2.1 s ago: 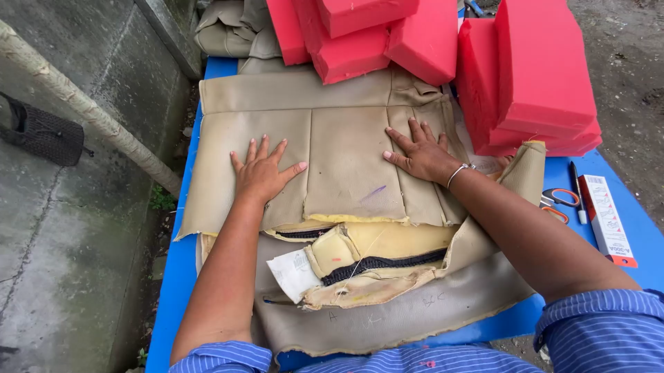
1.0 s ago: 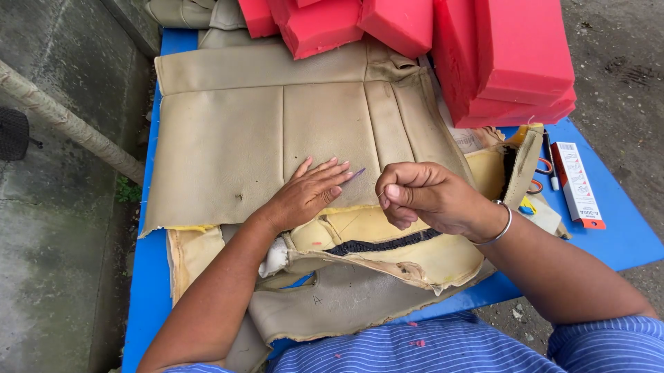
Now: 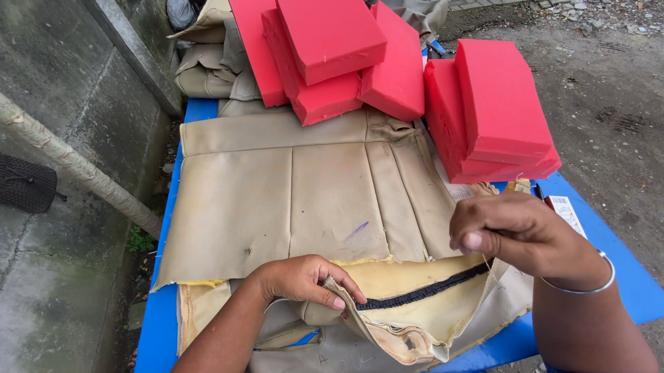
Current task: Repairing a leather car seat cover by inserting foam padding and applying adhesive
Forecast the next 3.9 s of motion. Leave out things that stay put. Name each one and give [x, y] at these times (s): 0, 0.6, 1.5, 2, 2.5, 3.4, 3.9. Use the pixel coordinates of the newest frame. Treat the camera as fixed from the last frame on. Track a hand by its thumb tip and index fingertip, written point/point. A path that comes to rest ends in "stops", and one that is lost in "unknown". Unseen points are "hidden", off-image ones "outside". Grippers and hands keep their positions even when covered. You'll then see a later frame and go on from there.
beige leather seat cover: [322, 207] [322, 201] [320, 192] stops
loose white thread: [486, 262] [420, 351] [378, 189] [364, 189] [249, 155] [248, 186] [248, 186]
red foam block: [330, 34] [330, 34] [330, 34] [330, 34] [330, 34] [330, 34] [315, 19]
left hand: [342, 309]/[362, 301] [340, 242]/[351, 225] [360, 202]/[375, 194] [334, 182]/[346, 173] [240, 185]/[214, 129] [363, 282]/[374, 226] [362, 268]/[373, 225]
right hand: [466, 238]/[462, 253] [414, 336]/[404, 350] [396, 176]/[391, 179] [386, 190]/[389, 195] [445, 163]/[439, 152] [484, 148]/[488, 108] [327, 74]/[327, 47]

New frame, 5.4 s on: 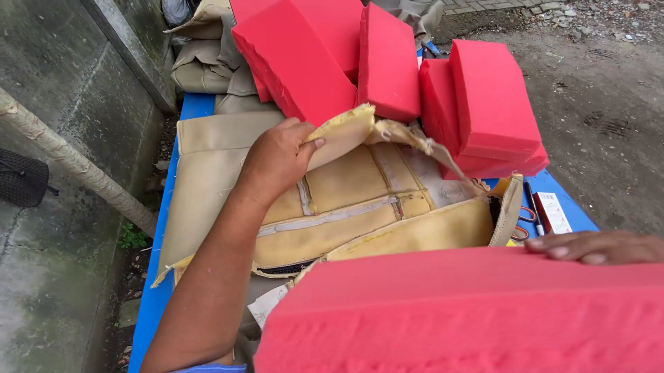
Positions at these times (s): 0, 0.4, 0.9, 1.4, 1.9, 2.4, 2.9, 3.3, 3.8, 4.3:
beige leather seat cover: [316, 192] [319, 172] [308, 177] [312, 191] [328, 182] [330, 203] [330, 203] [330, 203] [322, 198] [294, 160]
red foam block: hidden [419, 232] [387, 180] [378, 158] hidden hidden hidden hidden hidden [353, 188]
red foam block: [296, 67] [296, 67] [296, 67] [296, 67] [296, 67] [296, 67] [296, 67] [277, 61] [271, 44] [371, 315]
red foam block: [389, 62] [389, 62] [389, 62] [389, 62] [389, 62] [389, 62] [382, 43] [380, 55] stops
left hand: [322, 145]/[318, 140] [319, 107]/[326, 104] [300, 41]/[308, 36] [314, 95]/[324, 85] [366, 215]/[363, 208] [333, 299]/[351, 240] [308, 284]/[326, 239] [323, 283]/[325, 228] [292, 246]/[304, 238] [255, 67]/[264, 80]

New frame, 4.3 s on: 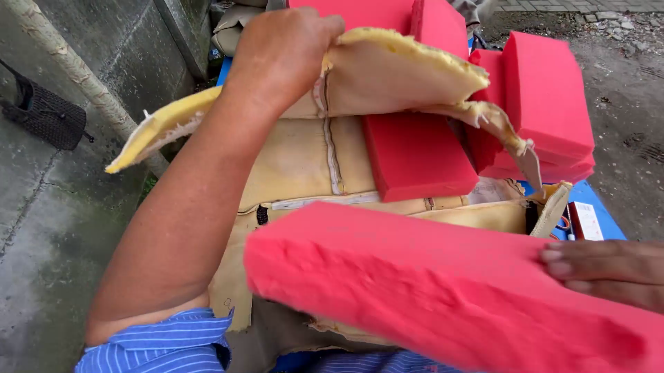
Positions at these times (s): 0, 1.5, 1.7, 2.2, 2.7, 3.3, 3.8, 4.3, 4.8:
beige leather seat cover: [337, 135] [367, 170] [370, 175] [363, 176] [358, 176] [368, 137] [323, 90] [335, 72] [346, 77]
red foam block: [436, 285] hidden hidden hidden hidden [356, 161] stops
narrow red foam block: [548, 95] [548, 95] [548, 95] outside [372, 39] stops
red foam block: [492, 83] [492, 83] [492, 83] [492, 83] [492, 83] [621, 65] [324, 292] [245, 158] [258, 152]
left hand: [322, 31]/[327, 47] [318, 204]/[328, 203] [327, 227]/[336, 225] [334, 232]/[339, 229] [331, 230]/[340, 223] [291, 143]/[315, 136] [320, 9]/outside outside [312, 27]/[322, 21]
right hand: [633, 301]/[560, 261] [448, 313]/[411, 284] [525, 151]/[551, 104] [446, 49]/[457, 12] [485, 142]/[495, 95] [619, 96]/[613, 80] [466, 298]/[419, 266] [263, 213]/[238, 189] [262, 199]/[245, 172]

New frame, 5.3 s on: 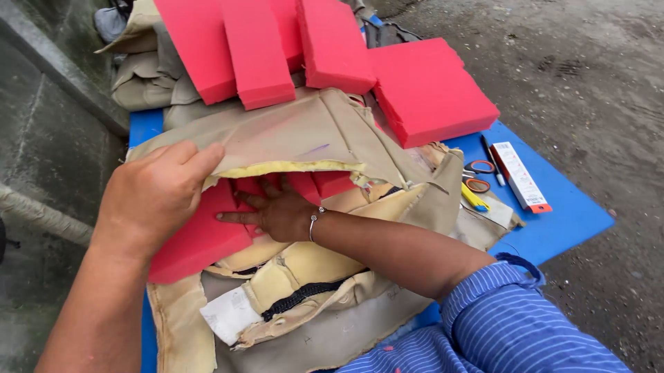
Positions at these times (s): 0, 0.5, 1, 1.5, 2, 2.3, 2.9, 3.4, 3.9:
beige leather seat cover: [296, 150] [299, 149] [261, 142] [264, 140] [262, 154] [260, 157] [250, 160] [251, 158] [272, 156]
red foam block: [301, 184] [301, 184] [265, 187] [263, 192] [263, 192] [257, 207] [255, 219] [286, 206] [286, 206]
red foam block: [202, 236] [225, 234] [205, 241] [205, 241] [205, 241] [205, 241] [205, 241] [211, 252] [216, 261]
left hand: [187, 169]/[207, 162] [198, 180]/[221, 163] [192, 168]/[207, 157] [191, 166]/[215, 150] [209, 179]/[228, 155] [210, 178]/[228, 151] [210, 175]/[220, 166] [210, 176]/[223, 167] [214, 180]/[236, 159]
right hand: [253, 234]/[217, 218] [264, 251]/[230, 220] [290, 219]/[262, 205] [356, 185]/[337, 156] [360, 204]/[350, 196] [313, 209]/[304, 207] [284, 246]/[282, 224] [230, 267]/[230, 264] [239, 275]/[240, 268]

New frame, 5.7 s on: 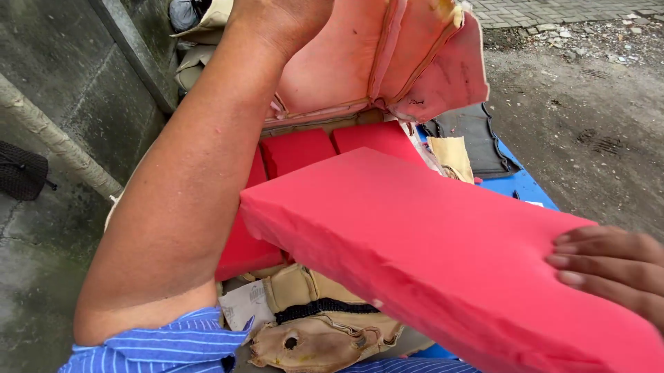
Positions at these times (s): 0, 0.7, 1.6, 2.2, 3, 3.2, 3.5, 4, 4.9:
beige leather seat cover: [348, 88] [374, 82] [336, 194] [335, 206] [283, 138] [278, 111] [299, 110] [343, 152] [320, 164]
red foam block: [385, 84] [385, 84] [385, 84] [394, 65] [373, 221] [359, 326] [265, 212] [279, 203] [250, 240]
wide red foam block: [446, 254] [380, 166] hidden hidden [331, 224] stops
left hand: [299, 11]/[304, 20] [353, 6]/[364, 24] [372, 240]/[378, 242] [305, 306]/[316, 248] [195, 77]/[188, 85] [178, 74]/[169, 82] [184, 74]/[173, 83] [181, 97]/[180, 105] [206, 195]/[218, 187]
right hand: [586, 281]/[521, 256] [392, 215]/[380, 204] [424, 227]/[430, 228] [397, 109]/[415, 63] unknown

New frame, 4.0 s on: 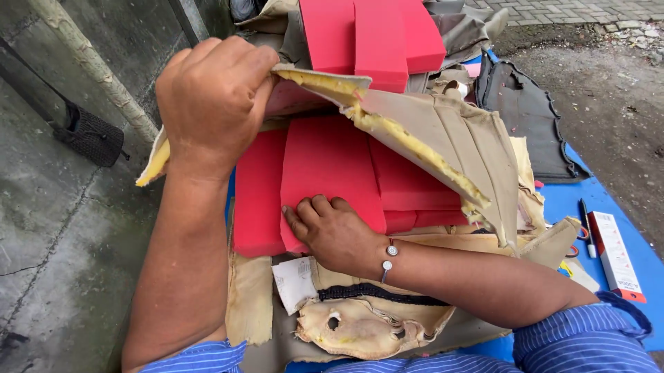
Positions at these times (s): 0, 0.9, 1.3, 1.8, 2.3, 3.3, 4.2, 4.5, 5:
beige leather seat cover: [399, 130] [376, 140] [378, 156] [380, 168] [372, 117] [382, 148] [388, 177] [392, 176] [387, 162]
red foam block: [330, 178] [321, 195] [321, 195] [321, 195] [321, 195] [321, 195] hidden hidden hidden
narrow red foam block: [381, 44] [381, 44] [386, 40] outside [381, 297] [261, 197] hidden hidden hidden
left hand: [261, 66]/[260, 73] [271, 161]/[283, 153] [284, 193]/[296, 176] [250, 209]/[267, 194] [254, 66]/[239, 55] [254, 150]/[271, 130] [382, 242]/[397, 228] [383, 215]/[393, 182] [390, 229]/[406, 170]
right hand: [309, 234]/[287, 209] [387, 189]/[364, 170] [383, 99]/[395, 49] [429, 18]/outside [524, 267]/[477, 277] [278, 242]/[265, 202] [427, 240]/[411, 236] [431, 232]/[409, 223] [440, 233]/[423, 167]

